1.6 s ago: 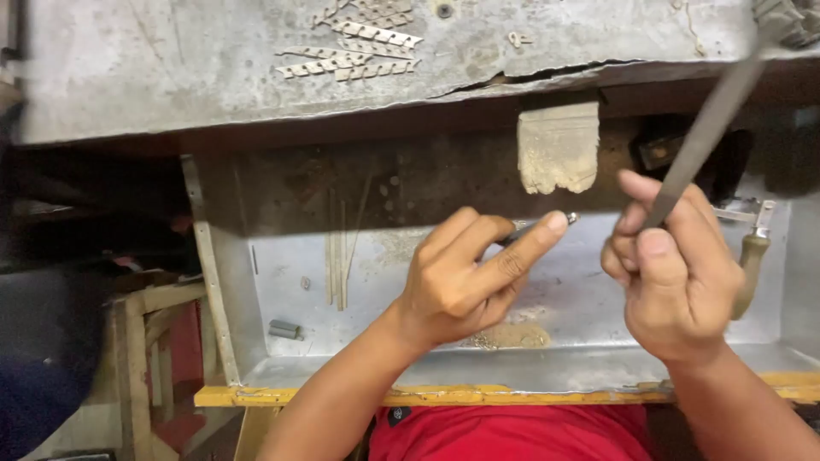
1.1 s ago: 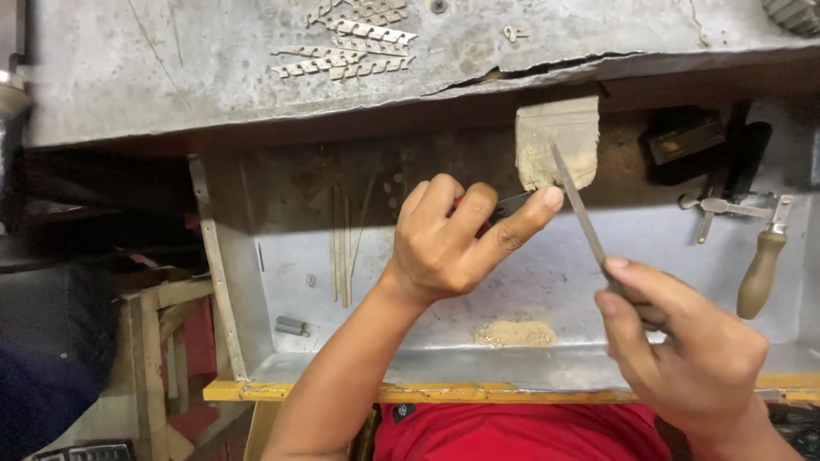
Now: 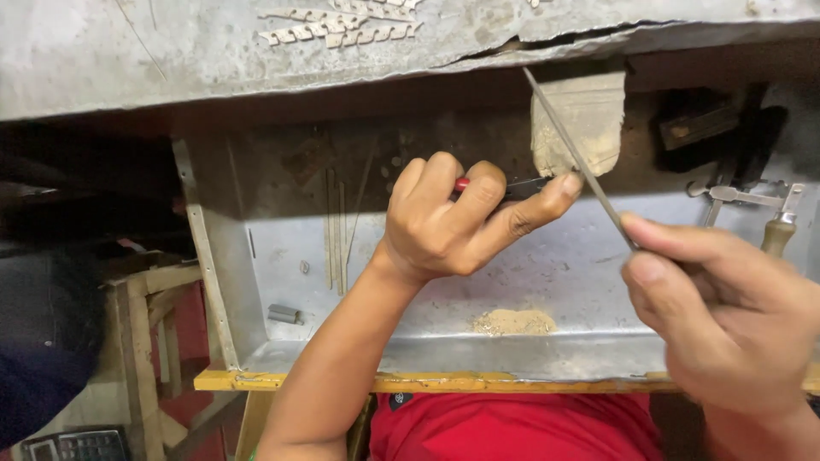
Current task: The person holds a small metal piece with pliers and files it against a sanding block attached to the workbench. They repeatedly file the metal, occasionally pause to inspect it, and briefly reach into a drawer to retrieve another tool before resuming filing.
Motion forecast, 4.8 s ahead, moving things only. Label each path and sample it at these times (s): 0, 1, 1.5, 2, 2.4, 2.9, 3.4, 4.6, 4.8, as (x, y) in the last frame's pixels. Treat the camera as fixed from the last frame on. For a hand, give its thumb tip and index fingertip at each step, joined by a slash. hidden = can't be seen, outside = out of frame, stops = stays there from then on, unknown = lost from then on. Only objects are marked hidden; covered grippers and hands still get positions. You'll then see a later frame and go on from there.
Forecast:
long metal file: (586, 170) (570, 151) (600, 190) (621, 224) (636, 154) (569, 144) (532, 148) (527, 137) (612, 201)
left hand: (525, 174)/(577, 183) (556, 180)/(576, 177) (529, 176)/(575, 187) (543, 177)/(573, 185) (545, 176)/(572, 184) (544, 194)/(565, 187) (541, 200)/(565, 187) (545, 191)/(568, 187) (541, 181)/(569, 187)
right hand: (635, 260)/(637, 217) (628, 226)/(630, 191) (645, 263)/(648, 237) (667, 291)/(670, 268) (680, 246)/(686, 213) (632, 217)/(638, 182) (603, 213)/(599, 188) (599, 202)/(602, 176) (668, 270)/(668, 242)

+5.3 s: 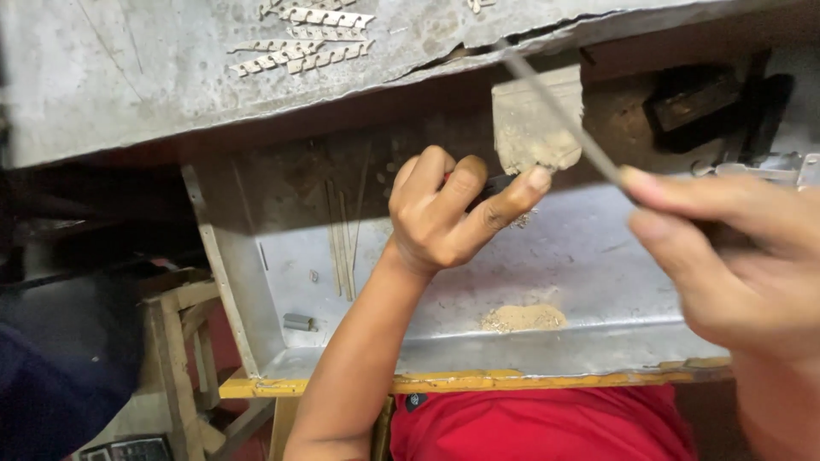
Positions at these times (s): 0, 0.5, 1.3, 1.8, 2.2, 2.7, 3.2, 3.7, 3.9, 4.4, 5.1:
red-handled pliers: (491, 186) (493, 184) (495, 186) (493, 185) (496, 184) (500, 184) (518, 230) (528, 249) (527, 252) (499, 197) (496, 199)
small metal piece: (547, 168) (549, 167) (552, 165) (552, 166) (554, 168) (557, 163) (604, 204) (597, 203) (598, 207) (562, 162) (561, 168)
long metal file: (573, 128) (480, 131) (606, 184) (560, 129) (534, 140) (587, 170) (723, 97) (706, 96) (719, 99) (617, 227) (620, 228)
left hand: (524, 183)/(542, 178) (510, 176)/(536, 174) (524, 177)/(548, 176) (528, 175)/(546, 177) (521, 174)/(552, 178) (526, 171)/(553, 175) (545, 225)/(581, 208) (554, 254)/(573, 206) (552, 249)/(574, 210) (516, 181)/(559, 172) (530, 178)/(556, 174)
right hand: (637, 207)/(643, 171) (556, 195)/(553, 169) (663, 251)/(662, 228) (634, 204)/(635, 175) (612, 207)/(610, 177) (646, 235)/(644, 206) (607, 208)/(592, 181) (602, 205)/(598, 189) (604, 208)/(605, 191) (656, 303)/(645, 264) (671, 306)/(665, 270)

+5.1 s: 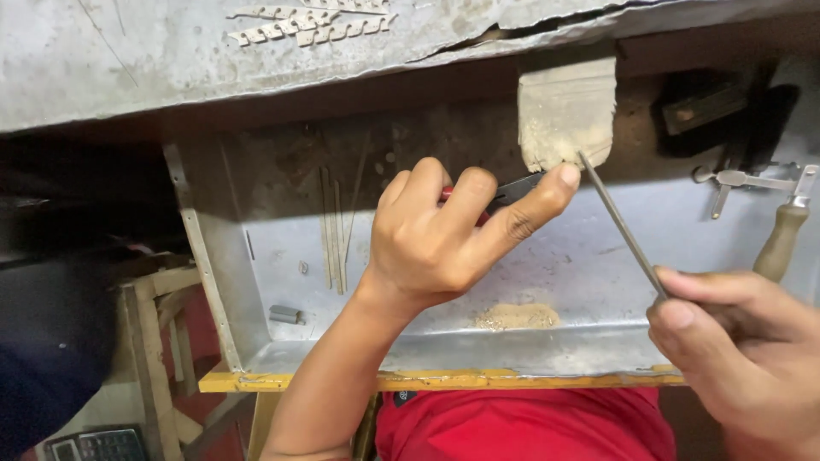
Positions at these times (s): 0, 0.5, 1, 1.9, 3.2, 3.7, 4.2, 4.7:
red-handled pliers: (505, 195) (504, 191) (502, 194) (520, 268) (536, 264) (513, 192) (505, 191) (506, 180)
small metal piece: (575, 165) (573, 163) (571, 160) (604, 223) (613, 233) (577, 167) stops
long metal file: (624, 230) (627, 203) (625, 130) (738, 115) (702, 109) (720, 144) (598, 186) (621, 226)
left hand: (540, 175)/(571, 171) (548, 174)/(571, 171) (503, 171)/(566, 169) (554, 259)/(583, 223) (557, 264)/(582, 228) (517, 201)/(564, 179) (528, 181)/(568, 179) (532, 170)/(566, 176)
right hand: (671, 311)/(667, 274) (673, 291)/(667, 250) (651, 205)/(666, 150) (606, 235)/(630, 220) (618, 235)/(613, 219) (691, 266)/(717, 202) (639, 268)/(641, 242) (671, 305)/(660, 273)

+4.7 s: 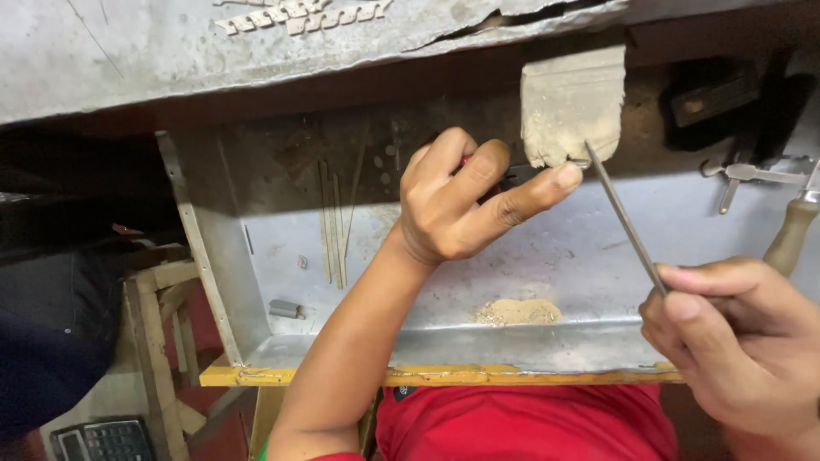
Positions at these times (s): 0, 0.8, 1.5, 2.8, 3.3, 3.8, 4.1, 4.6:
red-handled pliers: (509, 177) (511, 179) (509, 176) (423, 270) (448, 347) (512, 354) (533, 366) (566, 434)
small metal piece: (579, 163) (574, 167) (570, 169) (466, 286) (514, 392) (579, 393) (599, 405) (628, 441)
long metal file: (628, 224) (583, 155) (531, 119) (714, 228) (655, 179) (615, 200) hidden hidden
wooden tool drawer: (471, 74) (471, 74) (471, 74) (471, 74) (471, 74) (471, 74) (487, 78) (512, 217)
left hand: (536, 166)/(571, 172) (541, 172)/(570, 176) (537, 175)/(567, 173) (442, 237)/(447, 301) (477, 325)/(480, 412) (535, 329)/(566, 408) (555, 342)/(590, 426) (589, 430)/(563, 426)
right hand: (678, 306)/(667, 273) (643, 230)/(642, 200) (608, 192)/(609, 162) (770, 241)/(761, 217) (723, 179)/(717, 177) outside (730, 7)/(689, 5) (725, 297)/(634, 239)

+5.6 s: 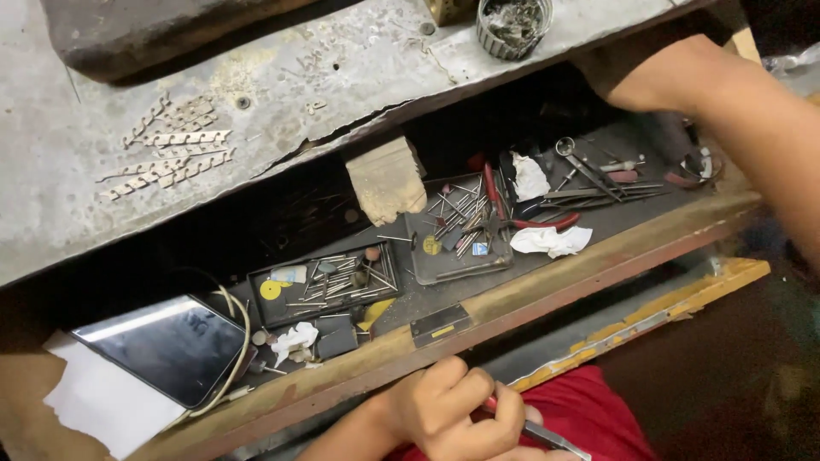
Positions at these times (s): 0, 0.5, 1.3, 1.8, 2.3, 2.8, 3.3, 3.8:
crumpled white tissue: hidden hidden (646, 126) (649, 177) (604, 198) stops
grey cylindrical tool: (670, 134) (670, 134) (670, 134) (670, 134) (670, 134) (613, 125) (595, 180) (595, 180)
left hand: (546, 407)/(562, 437) (543, 399)/(585, 457) (579, 452)/(524, 431) (549, 413)/outside (550, 413)/outside (555, 424)/outside (561, 420)/(597, 445) (554, 409)/outside

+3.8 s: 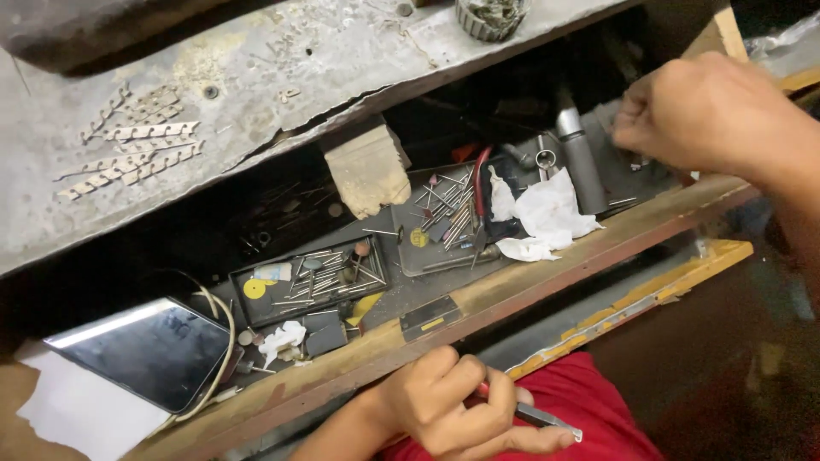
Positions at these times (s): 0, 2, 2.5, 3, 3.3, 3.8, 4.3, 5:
red-handled pliers: (521, 408) hidden (472, 389) (452, 342) (382, 273) (360, 222) stops
small metal piece: (578, 434) hidden hidden (502, 347) (429, 239) (395, 189) (410, 192) (403, 195)
flat tapered metal file: hidden hidden hidden hidden (471, 162) (463, 196) (470, 218) (426, 196)
wooden tool drawer: (391, 266) hidden hidden (307, 157) stops
left hand: (543, 386)/(581, 437) (470, 406)/(463, 425) (463, 415)/(481, 384) (432, 323)/(498, 347) (402, 272)/(428, 249) (367, 216)/(392, 197) (382, 199)/(398, 197) (389, 207)/(398, 199)

